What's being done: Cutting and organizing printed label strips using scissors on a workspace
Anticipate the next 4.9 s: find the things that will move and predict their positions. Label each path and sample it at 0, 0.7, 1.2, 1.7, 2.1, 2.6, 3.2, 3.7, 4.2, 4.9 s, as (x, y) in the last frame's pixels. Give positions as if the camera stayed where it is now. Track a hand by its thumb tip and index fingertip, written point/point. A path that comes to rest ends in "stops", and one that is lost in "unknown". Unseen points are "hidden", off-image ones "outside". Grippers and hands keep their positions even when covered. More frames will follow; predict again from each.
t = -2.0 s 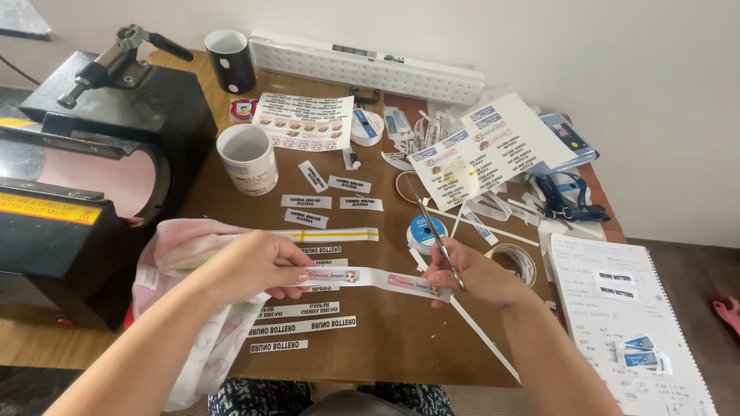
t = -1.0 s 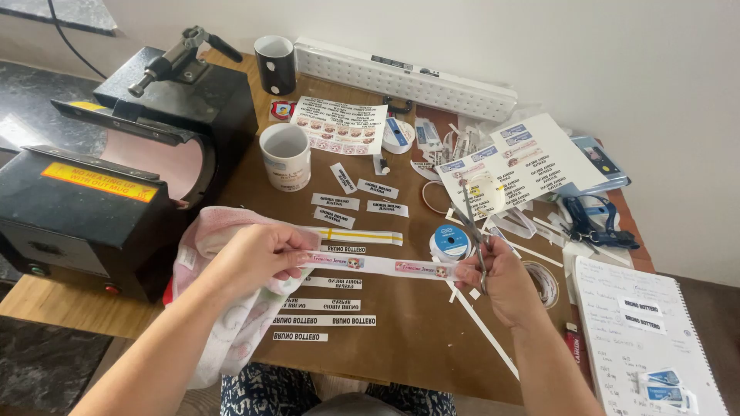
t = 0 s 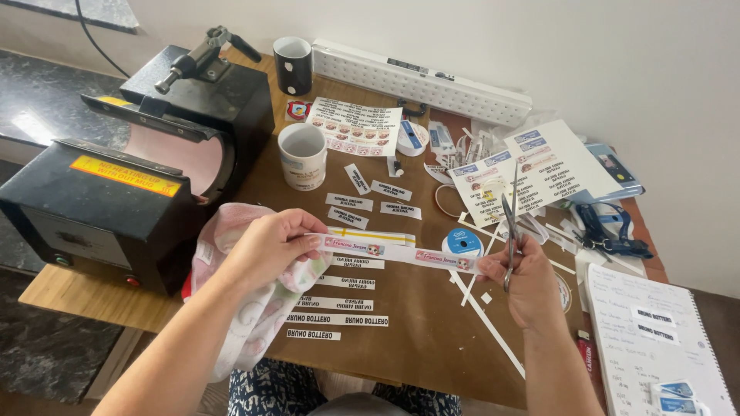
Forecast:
metal scissors: (512, 229) (515, 227) (515, 228) (517, 234) (530, 235) (527, 239) (541, 237) (590, 232) (594, 240) (703, 372)
white ribbon strip with pink printed labels: (397, 253) (396, 253) (394, 254) (400, 256) (415, 261) (418, 265) (429, 306) (453, 307) (465, 303) (495, 307)
left hand: (317, 243)/(326, 234) (315, 244)/(324, 237) (314, 245)/(324, 238) (319, 247)/(330, 238) (338, 253)/(350, 249) (332, 247)/(350, 250) (360, 315)/(382, 294) (445, 332)/(449, 309) (452, 330)/(461, 298) (451, 301)/(442, 309)
right hand: (485, 262)/(509, 253) (485, 259)/(510, 248) (482, 260)/(508, 250) (488, 266)/(515, 256) (499, 268)/(522, 264) (501, 272)/(524, 267) (496, 275)/(521, 250) (524, 270)/(548, 242) (541, 273)/(569, 256) (599, 329)/(633, 324)

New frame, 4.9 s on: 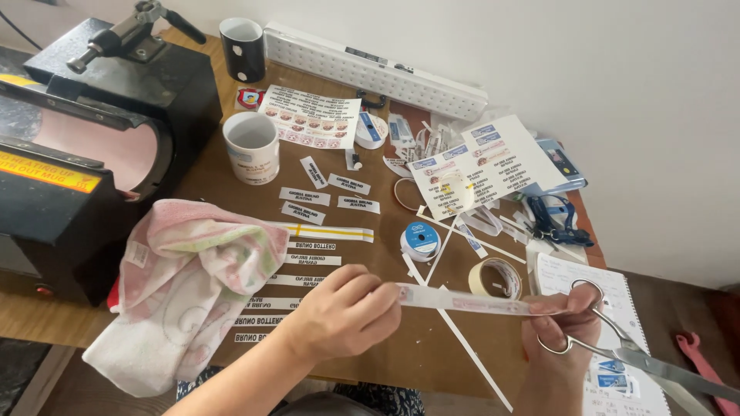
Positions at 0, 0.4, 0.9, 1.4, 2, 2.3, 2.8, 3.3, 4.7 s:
metal scissors: (630, 352) (635, 364) (622, 315) (598, 266) (550, 288) (481, 369) (454, 342) (455, 345) (455, 352)
white ribbon strip with pink printed labels: (445, 300) (455, 311) (442, 331) (454, 300) (428, 307) (424, 290) (430, 306) (433, 307) (437, 318)
left hand: (398, 297)/(390, 305) (398, 325)/(392, 331) (415, 356)/(433, 287) (442, 325)/(448, 277) (419, 322)/(453, 302) (415, 302)/(453, 282) (421, 318)/(462, 299) (422, 320)/(464, 300) (425, 331)/(472, 310)
right hand: (542, 316)/(572, 310) (548, 331)/(573, 316) (520, 288)/(554, 277) (492, 264)/(523, 254) (518, 302)/(511, 285) (480, 415)/(493, 412) (459, 386)/(470, 381) (459, 389)/(477, 387) (460, 394)/(476, 390)

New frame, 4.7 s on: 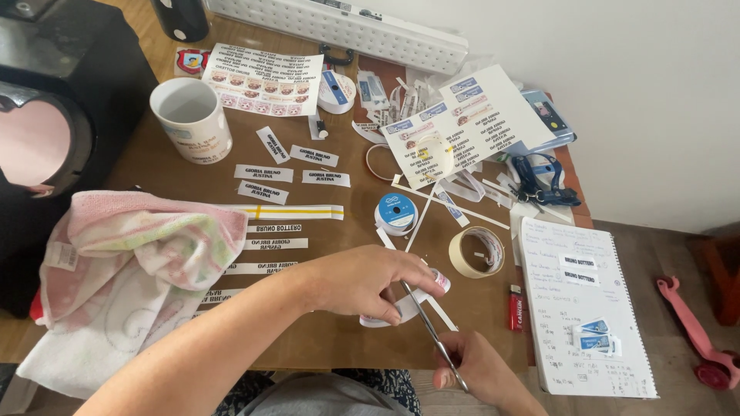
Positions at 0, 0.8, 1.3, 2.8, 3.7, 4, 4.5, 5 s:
metal scissors: (432, 332) (430, 337) (432, 340) (431, 346) (444, 308) (449, 311) stops
white ribbon strip with pink printed labels: (406, 306) (407, 315) (408, 318) (409, 330) (370, 316) (375, 334) (364, 322) (402, 326)
cut ribbon piece with pink print: hidden hidden hidden hidden (398, 314) (410, 339) (433, 315) (505, 300)
left hand: (393, 321)/(445, 295) (395, 330)/(447, 303) (396, 334)/(448, 307) (396, 344)/(452, 314) (352, 321)/(407, 330) (355, 338)/(412, 348) (354, 332)/(395, 335) (398, 335)/(433, 329)
right hand: (436, 379)/(455, 368) (432, 385)/(451, 370) (435, 386)/(455, 375) (433, 393)/(453, 380) (477, 356)/(491, 333) (436, 332)/(402, 290) (458, 312)/(453, 309) (549, 279)/(546, 285)

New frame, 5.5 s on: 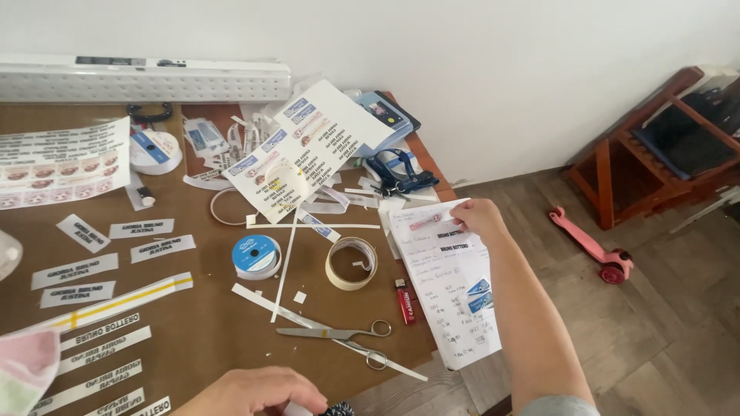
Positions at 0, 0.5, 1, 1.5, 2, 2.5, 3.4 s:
white ribbon strip with pink printed labels: (295, 409) hidden hidden hidden (362, 353) (487, 291) (461, 269)
left hand: outside/(321, 412) outside/(325, 415) outside/(335, 404) (332, 379)/(363, 363) (339, 373)/(351, 361) (336, 392)/(342, 367) outside/(333, 398)
right hand: (454, 213)/(453, 217) (435, 233)/(433, 213) (417, 252)/(428, 220) (340, 381)/(353, 379) (359, 353)/(358, 343) (468, 294)/(469, 285) (471, 264)/(488, 249)

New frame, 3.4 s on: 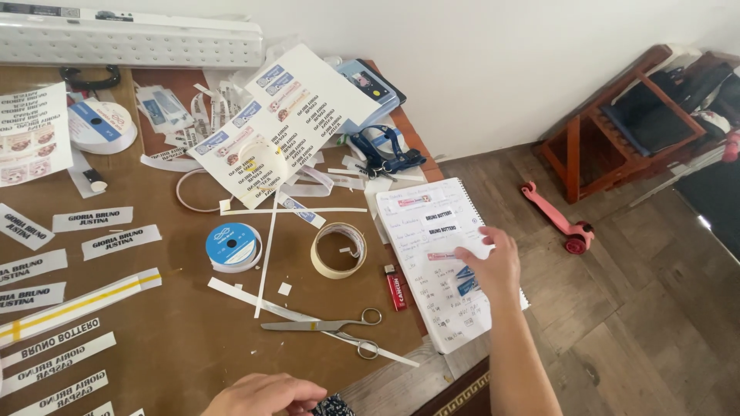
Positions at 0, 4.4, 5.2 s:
left hand: outside/(323, 394) outside/(286, 407) outside
right hand: (461, 249)/(478, 233) (438, 212)/(429, 175) (309, 327)/(299, 297)

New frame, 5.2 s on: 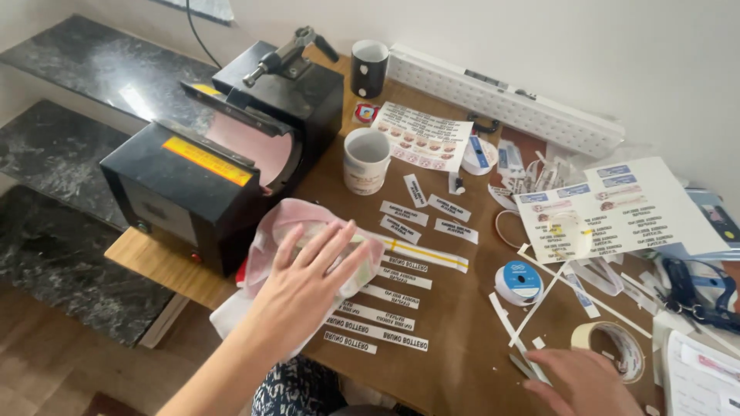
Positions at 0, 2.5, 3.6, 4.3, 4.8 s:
right hand: (528, 386)/(529, 355) (494, 314)/(492, 304) (468, 281)/(446, 261) (465, 255)/(459, 253) (456, 259)/(460, 260)

